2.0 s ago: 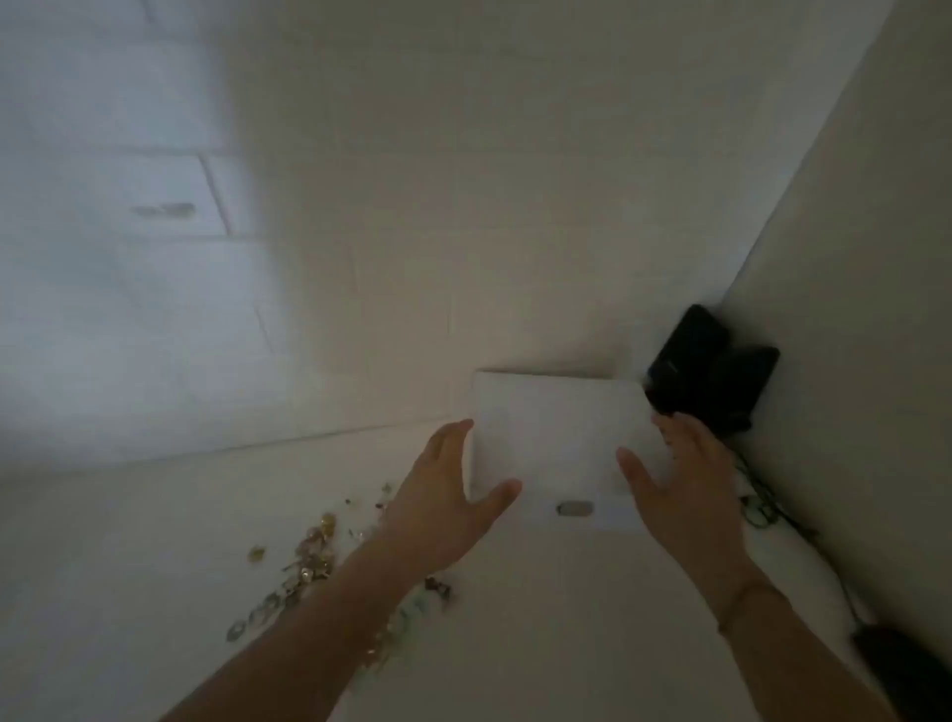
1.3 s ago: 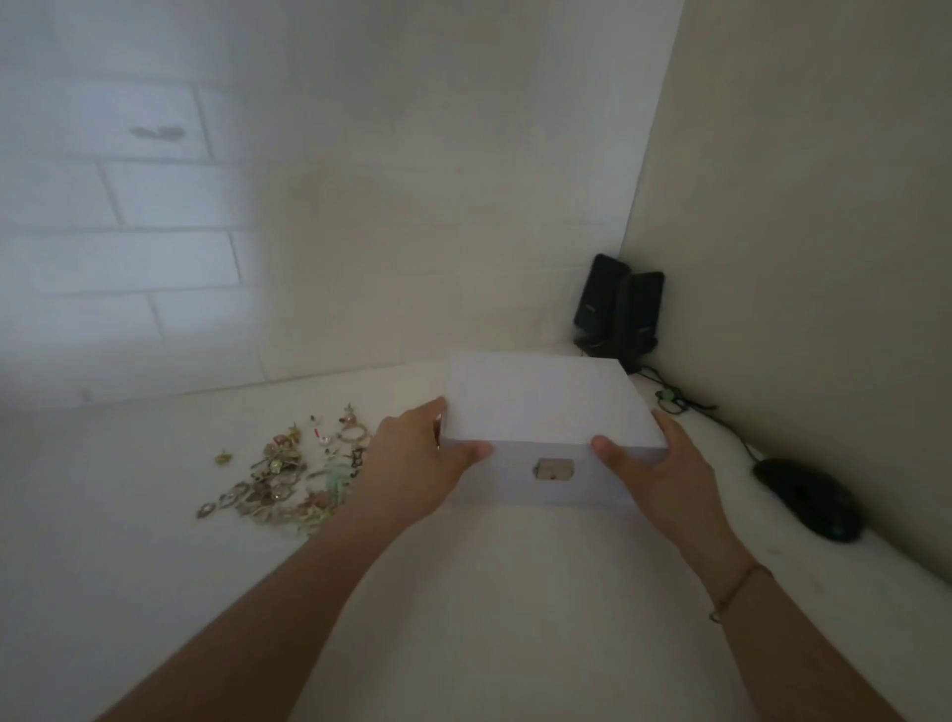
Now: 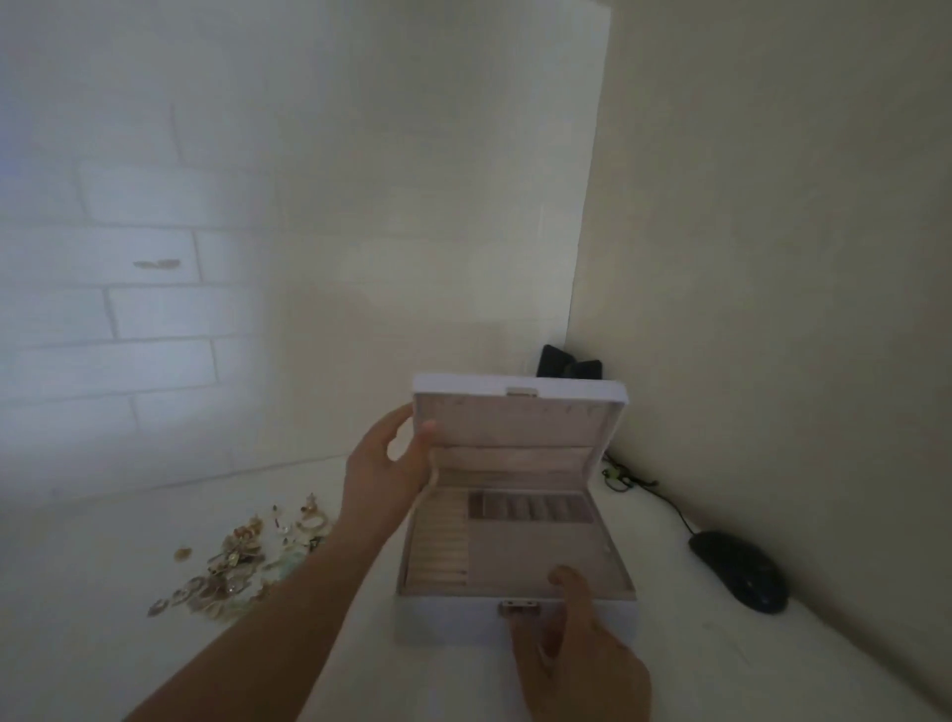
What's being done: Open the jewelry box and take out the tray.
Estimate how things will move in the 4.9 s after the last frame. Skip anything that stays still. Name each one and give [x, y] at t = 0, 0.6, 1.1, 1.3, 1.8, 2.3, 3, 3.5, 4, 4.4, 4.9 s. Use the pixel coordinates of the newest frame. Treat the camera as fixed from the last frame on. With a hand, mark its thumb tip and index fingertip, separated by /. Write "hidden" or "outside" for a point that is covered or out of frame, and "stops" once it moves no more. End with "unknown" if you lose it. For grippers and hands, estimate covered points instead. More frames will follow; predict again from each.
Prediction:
white jewelry box: [515, 529] [516, 513] [516, 513] [516, 513] [516, 513] [516, 513] [516, 513] [513, 515] [488, 460] [479, 449] [471, 447]
jewelry tray with ring rolls: [513, 542] [513, 542] [513, 542] [518, 539] [513, 538] [518, 526] [586, 498] [566, 579] [549, 647] [540, 597] [573, 598]
left hand: [439, 417]/[428, 399] [474, 483]/[477, 472] [480, 494]/[473, 506] [483, 493]/[471, 504] [476, 506]/[486, 509] [486, 494]/[483, 504] [495, 457]/[481, 402] [441, 617]/[458, 599] [452, 526]/[457, 513] [477, 593]/[439, 525] [387, 512]/[399, 502]
right hand: [484, 637]/[525, 580] [513, 598]/[546, 566] [528, 615]/[545, 566] [528, 598]/[551, 559] [563, 598]/[604, 569] [561, 600]/[630, 555] [694, 534]/[730, 502] unknown

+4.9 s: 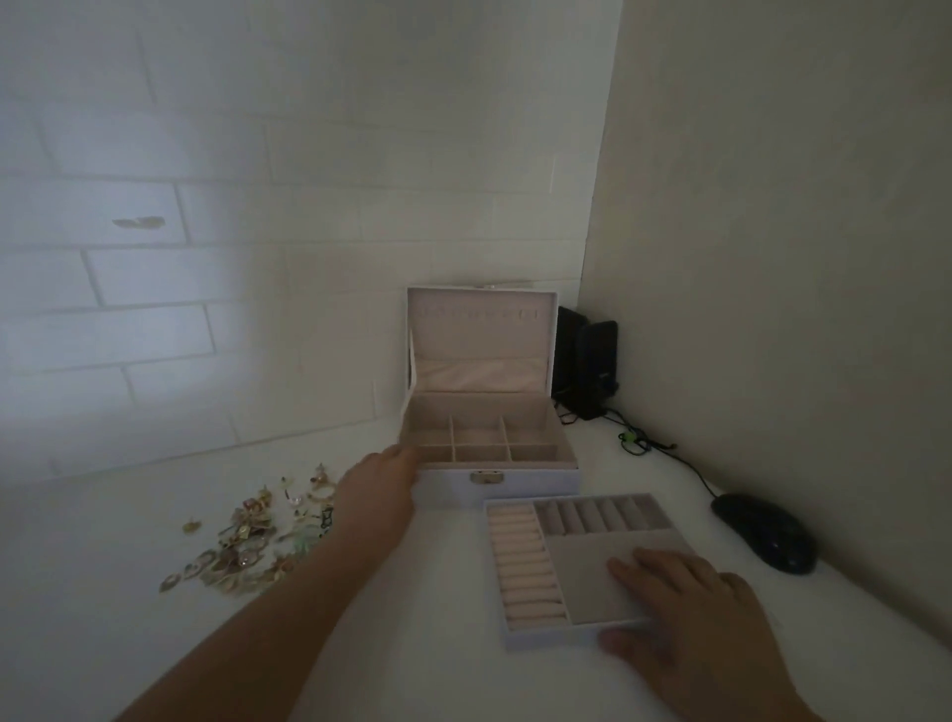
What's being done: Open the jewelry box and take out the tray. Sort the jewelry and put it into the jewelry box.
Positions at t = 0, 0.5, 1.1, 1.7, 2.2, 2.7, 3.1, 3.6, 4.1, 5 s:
white jewelry box: [485, 412] [464, 405] [462, 401] [462, 401] [462, 401] [462, 401] [462, 401] [424, 402] [417, 406] [420, 408]
jewelry tray with ring rolls: [595, 563] [632, 531] [634, 531] [634, 531] [634, 531] [634, 531] [630, 531] [625, 515] [636, 514] [598, 468]
pile of mixed jewelry: [259, 539] [259, 539] [289, 549] [262, 583] [279, 588] [283, 590] [300, 589] [300, 589] [300, 589] [273, 584]
left hand: [401, 481]/[413, 471] [407, 484]/[413, 441] [330, 508]/[340, 462] [303, 535]/[330, 512] [324, 517]/[338, 492] [320, 534]/[339, 511] [403, 486]/[402, 445] [379, 484]/[358, 475] [356, 483]/[341, 475] [304, 503]/[325, 501]
right hand: [602, 619]/[618, 602] [634, 577]/[650, 515] [403, 557]/[429, 509] [309, 577]/[331, 543] [338, 577]/[339, 577] [358, 541]/[371, 513] [596, 609]/[597, 528] [584, 566]/[594, 511] [610, 565]/[616, 517] [251, 568]/[290, 500]

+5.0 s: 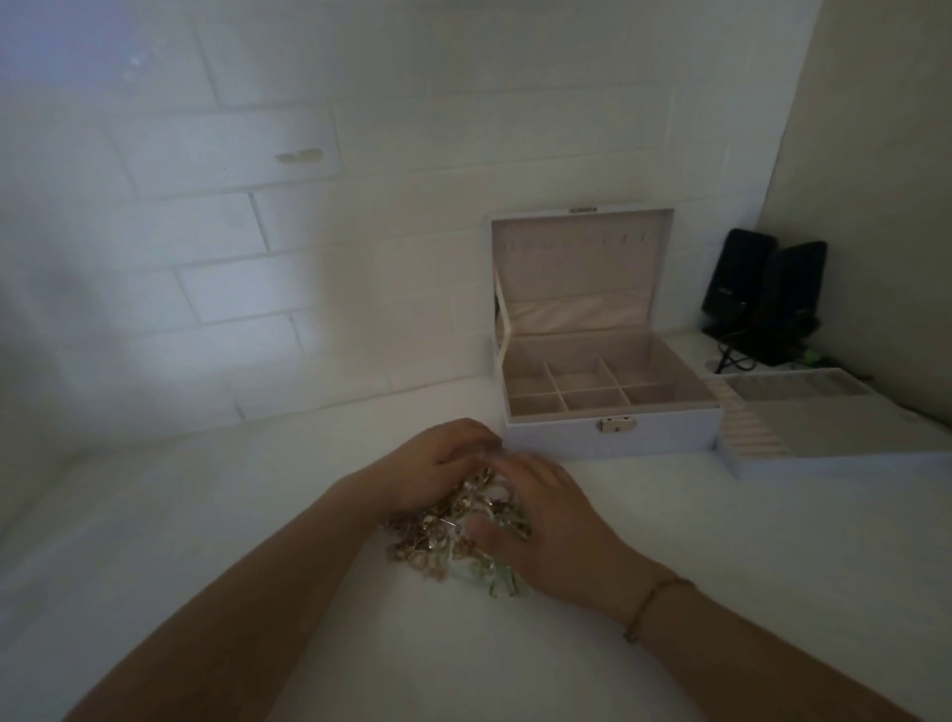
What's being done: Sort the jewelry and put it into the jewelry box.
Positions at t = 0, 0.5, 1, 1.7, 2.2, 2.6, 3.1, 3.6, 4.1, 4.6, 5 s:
pile of mixed jewelry: [464, 533] [461, 534] [558, 567] outside outside stops
mint green ribbon earring: hidden hidden hidden hidden hidden [772, 598] [643, 492] [683, 541] [710, 533] [586, 469] [525, 495]
mint green ribbon earring: hidden hidden hidden hidden hidden outside outside outside [741, 536] [596, 478] [548, 490]
orange star dangle earring: hidden hidden hidden hidden outside outside outside outside [775, 592] [624, 526] [607, 518]
left hand: [481, 453]/[497, 451] [457, 481]/[470, 447] [602, 569]/[569, 519] [935, 656]/[842, 549] [763, 538]/[765, 541] [756, 484]/[866, 536] [652, 451]/[674, 460] [714, 542]/[714, 517] [767, 545]/[730, 560] [585, 462]/[577, 481] [509, 464]/[549, 472]
right hand: [469, 521]/[477, 450] [449, 518]/[466, 440] [558, 601]/[543, 495] outside/[951, 696] unknown

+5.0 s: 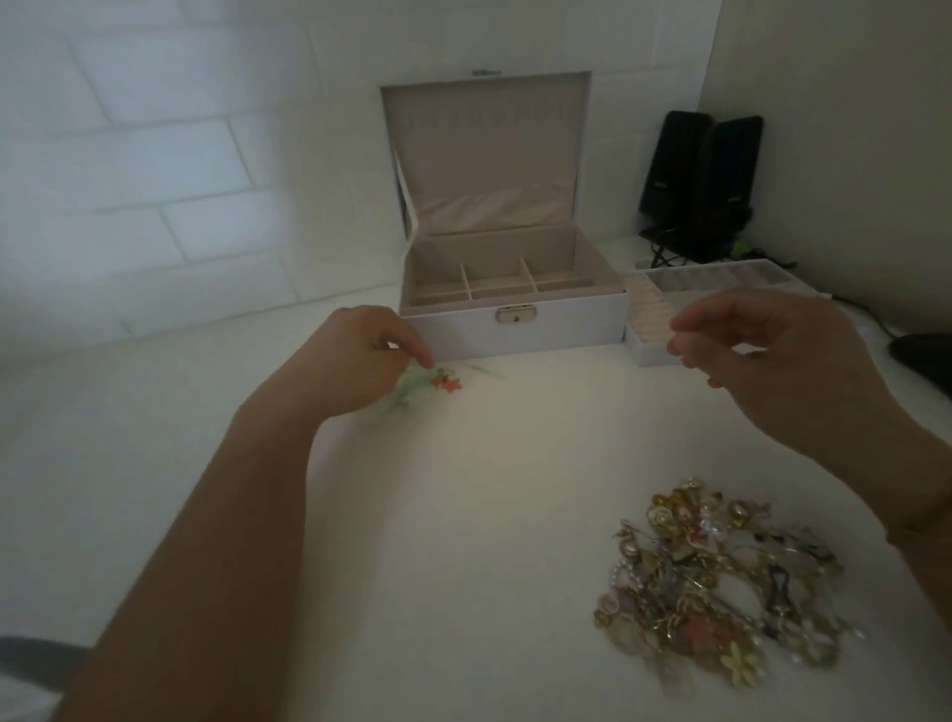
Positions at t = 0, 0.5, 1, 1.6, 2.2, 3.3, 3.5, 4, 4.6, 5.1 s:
mint green ribbon earring: [409, 387] [414, 393] [419, 414] [534, 433] [524, 437] [519, 445] [485, 414] [453, 391] [451, 414] [424, 414]
mint green ribbon earring: [431, 380] [430, 380] [436, 395] [547, 413] [546, 415] [534, 420] [495, 410] [469, 392] [456, 404] [448, 408]
orange star dangle earring: [449, 383] [453, 386] [467, 396] [587, 407] [618, 419] [621, 396] [647, 373] [637, 384] [623, 430] [625, 437]
left hand: [392, 356]/[434, 362] [433, 388]/[443, 356] [446, 370]/[474, 357] [547, 387]/[563, 375] [551, 390]/[558, 375] [538, 383]/[522, 404] [476, 385]/[459, 396] [477, 405]/[482, 403] [449, 377]/[451, 362] [501, 363]/[478, 325]
right hand: [672, 336]/[668, 328] [678, 378]/[672, 375] [665, 391]/[657, 387] [595, 423]/[586, 401] [615, 432]/[635, 445] [628, 378]/[645, 398] [645, 368]/[651, 386] [639, 377]/[646, 395] [629, 412]/[629, 416] [628, 421]/[633, 423]

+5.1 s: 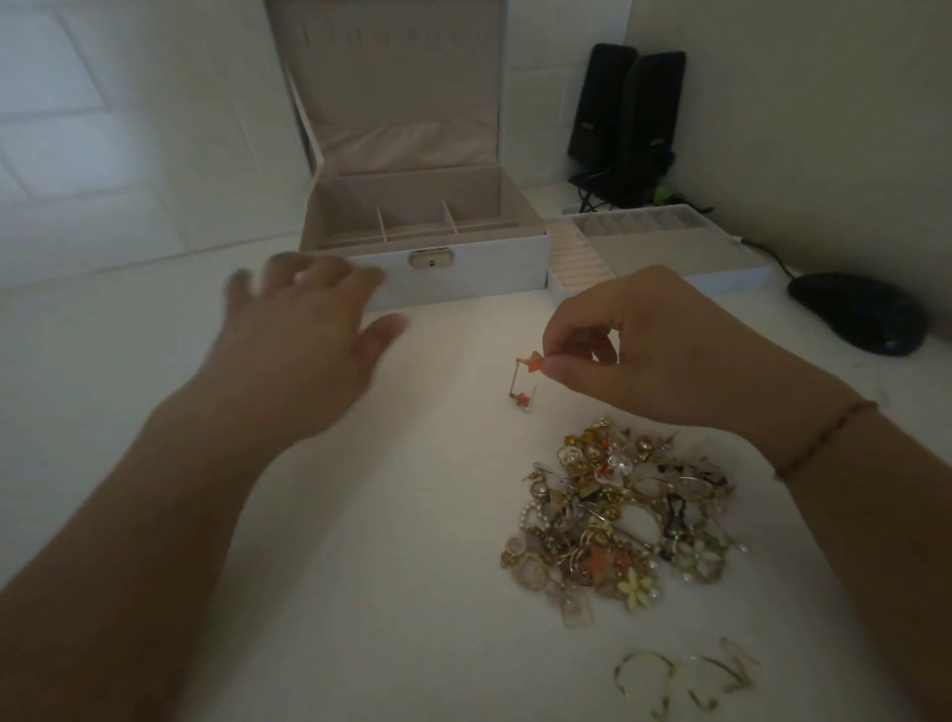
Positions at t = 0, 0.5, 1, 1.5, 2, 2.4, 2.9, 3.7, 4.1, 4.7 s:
mint green ribbon earring: [320, 365] [284, 365] stops
mint green ribbon earring: [341, 357] [318, 361] stops
orange star dangle earring: [527, 374] [570, 354] [565, 356] [551, 320] [486, 343] [451, 347] [444, 354] stops
orange star dangle earring: [601, 561] [609, 554] [618, 546] [538, 345] [478, 316] [448, 339] [438, 351] [431, 351] stops
left hand: [407, 306]/[386, 267] [618, 583]/[625, 553] [626, 515]/[616, 510] [527, 330]/[528, 328] [457, 303]/[478, 302] [438, 324]/[447, 327] [441, 326]/[444, 324] [573, 414]/[592, 394] [583, 439]/[602, 427] [584, 452]/[580, 426]
right hand: [538, 361]/[544, 363] [574, 339]/[587, 346] [575, 337]/[579, 342] [560, 309]/[564, 315] [546, 317]/[540, 328] [553, 328]/[548, 338] [572, 403]/[550, 401] [599, 381]/[591, 381] [615, 400]/[602, 405] [605, 412]/[601, 402]

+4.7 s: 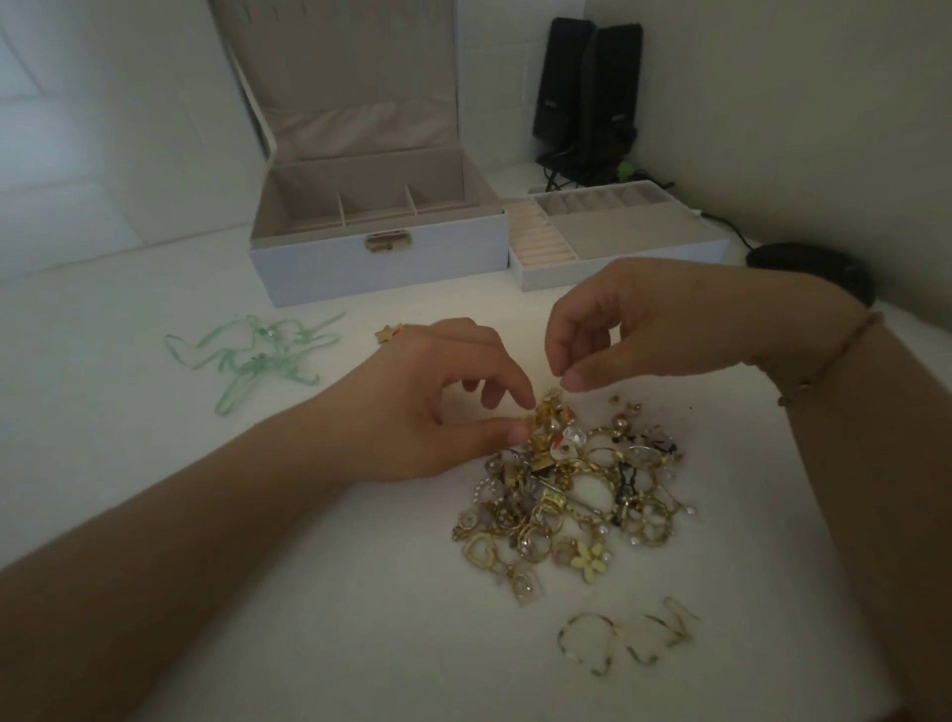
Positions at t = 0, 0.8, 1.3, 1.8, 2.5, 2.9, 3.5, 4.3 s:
gold flower and pearl hoop earring: [589, 558] [602, 548] [561, 450] [547, 439] [512, 373] [464, 339] [463, 322] [444, 299]
gold flower and pearl hoop earring: [649, 521] [649, 521] [649, 521] [650, 535] [565, 379] [511, 367] [531, 322] [498, 310]
left hand: [535, 426]/[533, 401] [598, 534]/[592, 521] [554, 425]/[545, 451] [547, 424]/[528, 440] [516, 346]/[524, 369] [461, 308]/[471, 327] [463, 302]/[457, 319] [437, 273]/[447, 301]
right hand: [554, 386]/[551, 376] [551, 397]/[551, 393] [627, 410]/[602, 392] [652, 571]/[646, 543] [533, 347]/[526, 333] [503, 337]/[485, 339] [530, 324]/[523, 308] [496, 333]/[487, 291]

